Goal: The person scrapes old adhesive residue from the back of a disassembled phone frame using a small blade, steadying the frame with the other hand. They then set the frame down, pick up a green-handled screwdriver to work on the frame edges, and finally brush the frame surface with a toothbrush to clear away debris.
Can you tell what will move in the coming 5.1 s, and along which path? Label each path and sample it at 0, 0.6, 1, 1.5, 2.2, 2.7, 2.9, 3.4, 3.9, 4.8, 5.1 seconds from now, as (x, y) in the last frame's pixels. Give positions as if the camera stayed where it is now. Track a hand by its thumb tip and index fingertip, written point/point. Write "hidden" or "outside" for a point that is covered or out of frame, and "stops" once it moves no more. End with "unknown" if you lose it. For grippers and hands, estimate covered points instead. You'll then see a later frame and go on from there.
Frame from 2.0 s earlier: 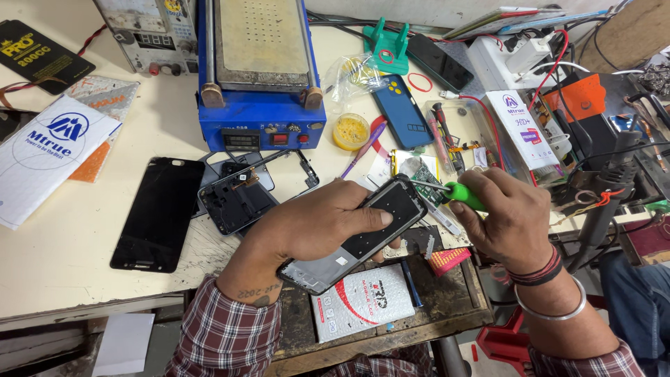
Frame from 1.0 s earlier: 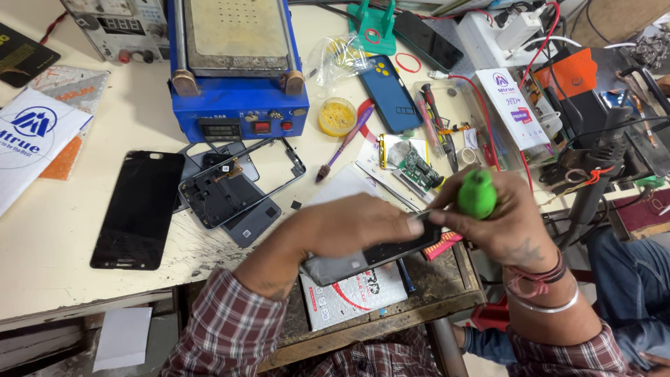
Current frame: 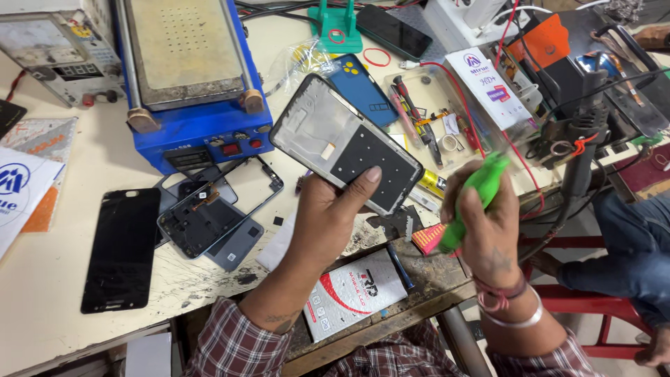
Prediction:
phone frame with black pad: (347, 145) (333, 145) (331, 143) (336, 144) (346, 147) (357, 151) (359, 153) (367, 160) (375, 165) (382, 175) (390, 188)
green-handled screwdriver: (476, 197) (445, 226) (441, 220) (437, 213) (436, 205) (434, 193) (433, 190) (435, 189) (442, 183) (450, 180) (464, 171)
left hand: (377, 177)/(384, 171) (360, 185)/(362, 185) (360, 189)/(359, 191) (364, 190)/(361, 195) (370, 192)/(368, 191) (377, 198)/(370, 199) (379, 198)/(374, 199) (383, 205)/(382, 200) (385, 210)/(385, 208) (385, 219)/(382, 218) (386, 229)/(368, 229)
right hand: (461, 191)/(460, 176) (430, 225)/(435, 206) (426, 221)/(432, 202) (424, 212)/(430, 193) (425, 205)/(428, 186) (424, 192)/(426, 174) (424, 189)/(425, 172) (430, 189)/(427, 171) (433, 182)/(435, 165) (440, 179)/(445, 160) (450, 170)/(459, 151)

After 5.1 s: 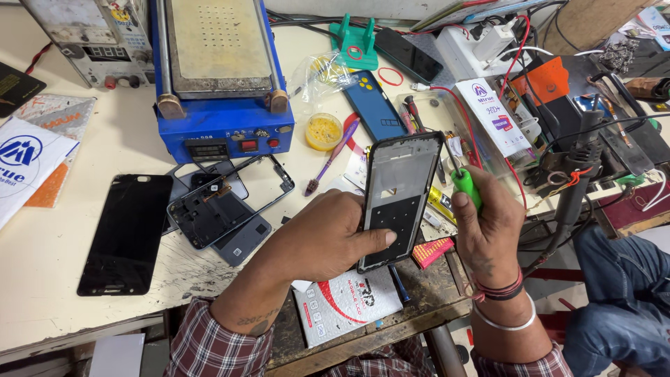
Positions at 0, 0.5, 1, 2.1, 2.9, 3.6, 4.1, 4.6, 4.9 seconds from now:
phone frame with black pad: (398, 201) (370, 226) (375, 229) (382, 233) stops
green-handled screwdriver: (468, 192) (476, 201) (475, 202) (470, 205) (462, 207) stops
left hand: (391, 240)/(372, 240) (359, 255)/(323, 252) (367, 258)/(332, 255) (375, 261)/(343, 260) stops
right hand: (455, 190)/(463, 173) (459, 201)/(468, 180) (458, 202)/(466, 181) (453, 203)/(459, 184) (444, 204)/(451, 186) (448, 208)/(456, 190) stops

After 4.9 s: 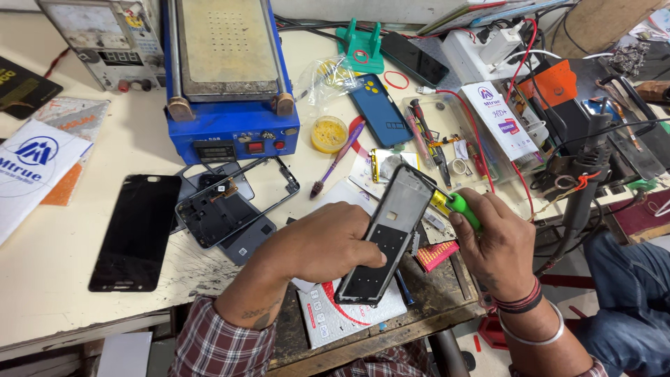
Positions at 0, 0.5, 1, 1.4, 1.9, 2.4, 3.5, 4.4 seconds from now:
phone frame with black pad: (386, 235) (393, 229) (388, 231) (379, 227) (386, 258) (433, 168) (354, 161) (362, 183)
green-handled screwdriver: (467, 214) (461, 207) (467, 204) (471, 199) (466, 213) (489, 218) (468, 228) (455, 215)
left hand: (379, 262)/(349, 259) (385, 261)/(370, 251) (381, 256)/(350, 246) (369, 250)/(342, 240) (376, 277)/(349, 266) (365, 169)/(377, 139) (379, 194)/(381, 188) (380, 220)/(379, 210)
right hand: (453, 211)/(459, 192) (447, 204)/(453, 185) (451, 201)/(458, 179) (459, 199)/(469, 179) (439, 237)/(435, 206) (482, 199)/(487, 194) (454, 225)/(459, 215) (437, 212)/(444, 198)

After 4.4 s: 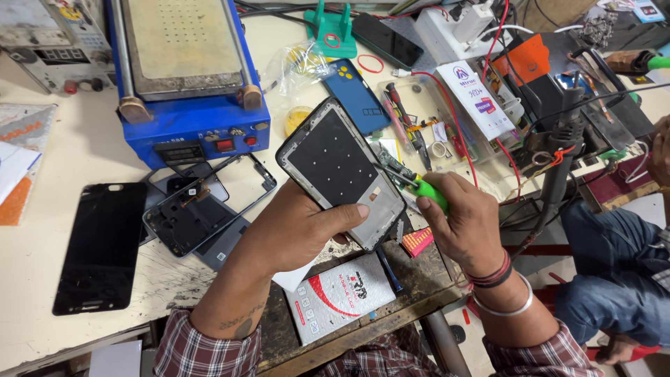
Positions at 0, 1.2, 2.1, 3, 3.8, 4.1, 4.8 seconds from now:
phone frame with black pad: (341, 174) (284, 154) (294, 147) (298, 144) (310, 140) (342, 174) (243, 356)
green-handled screwdriver: (437, 199) (426, 123) stops
left hand: (362, 210)/(360, 200) (314, 181)/(317, 170) (324, 170)/(330, 165) (327, 167)/(331, 165) (341, 170)/(337, 162) (350, 194)/(364, 169) (155, 344)/(251, 276)
right hand: (419, 196)/(425, 182) (442, 48)/(444, 37) (481, 8)/(474, 13) outside (397, 108)/(385, 102) (390, 216)/(380, 202) (386, 228)/(382, 219)

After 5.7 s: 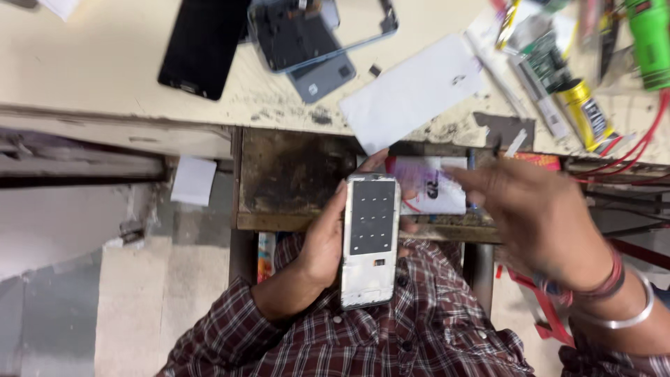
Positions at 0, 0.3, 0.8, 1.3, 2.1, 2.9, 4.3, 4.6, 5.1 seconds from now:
phone frame with black pad: (371, 241) (376, 246) (379, 262) (380, 262) (383, 268) (363, 259) (337, 188) (304, 179) (305, 184)
purple toothbrush: (445, 176) (392, 274) (438, 188) (425, 235) (423, 239) (440, 227) (434, 238) (416, 255) (362, 281)
left hand: (338, 182)/(382, 155) (327, 193)/(394, 183) (330, 209)/(402, 212) (348, 224)/(406, 210) (359, 236)/(402, 209) (342, 229)/(390, 199) (289, 184)/(326, 131) (233, 213)/(260, 152) (222, 247)/(242, 175)
right hand: (479, 204)/(463, 185) (426, 270)/(396, 266) (411, 241)/(437, 229) (455, 251)/(454, 239) (454, 250)/(442, 238) (448, 248)/(432, 228) (435, 251)/(413, 244) (416, 265)/(399, 254) (396, 267)/(374, 262)

